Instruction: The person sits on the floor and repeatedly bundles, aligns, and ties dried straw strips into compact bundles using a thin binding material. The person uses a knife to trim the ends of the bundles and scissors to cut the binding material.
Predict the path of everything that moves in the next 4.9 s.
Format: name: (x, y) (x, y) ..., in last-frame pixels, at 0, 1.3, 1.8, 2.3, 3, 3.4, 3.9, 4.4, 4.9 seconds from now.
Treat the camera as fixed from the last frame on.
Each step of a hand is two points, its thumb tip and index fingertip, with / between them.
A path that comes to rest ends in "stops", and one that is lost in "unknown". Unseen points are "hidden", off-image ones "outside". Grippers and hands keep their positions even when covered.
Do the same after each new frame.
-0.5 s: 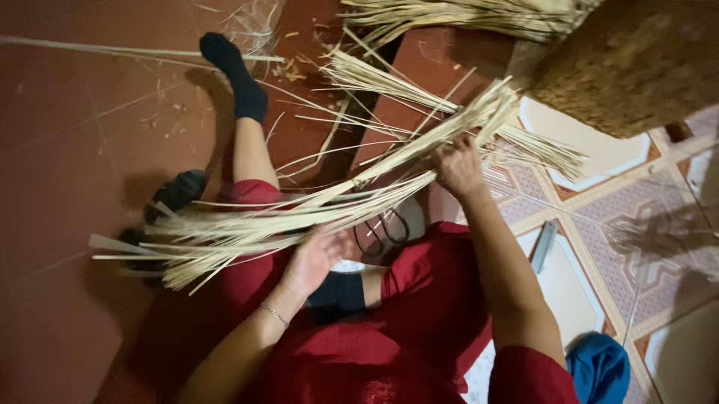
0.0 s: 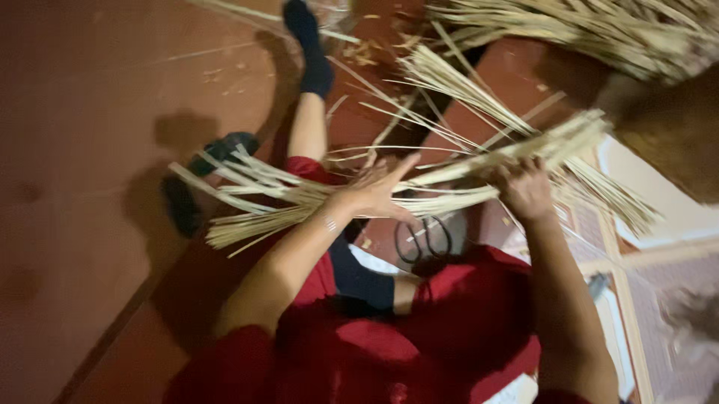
long bundle of pale straw strips: (421, 189) (403, 205) (401, 205) (411, 175) (428, 155) (429, 165) (435, 173) (437, 178) (437, 180)
thin straw binding tie: hidden hidden hidden hidden (441, 173) (438, 176) (452, 194) (449, 195) (441, 192)
left hand: (413, 226)/(416, 150) (360, 223)/(352, 206) (353, 209)/(350, 209) (382, 195)/(386, 190) (390, 179)/(384, 194) (405, 183)/(394, 180) (405, 191)/(399, 188) (404, 199)/(396, 201) (402, 198)/(394, 206)
right hand: (495, 177)/(494, 169) (488, 189)/(480, 183) (501, 182)/(500, 183) (500, 194)/(516, 188) (445, 183)/(452, 176) (442, 189)/(430, 193) (441, 204)/(457, 191) (465, 196)/(456, 195) (440, 203)/(442, 192)

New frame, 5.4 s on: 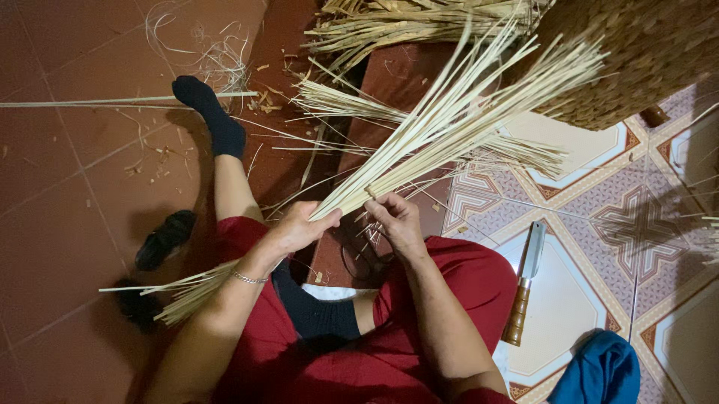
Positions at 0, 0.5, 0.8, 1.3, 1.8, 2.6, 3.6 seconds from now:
long bundle of pale straw strips: (362, 189) (345, 182) (325, 175) (350, 204) (376, 187) (395, 178) (234, 61)
thin straw binding tie: (370, 193) (389, 221) (385, 232) hidden hidden hidden hidden
left hand: (338, 214)/(335, 224) (331, 203)/(325, 196) (323, 200)/(307, 182) (324, 203)/(325, 200) (316, 197)/(320, 188) (274, 195)/(281, 181) (292, 137)/(297, 123)
right hand: (370, 204)/(369, 208) (402, 219)/(397, 222) (405, 227)/(401, 227) (424, 175)/(397, 168) (485, 141)/(469, 158) (502, 138)/(476, 155) (114, 63)/(128, 48)

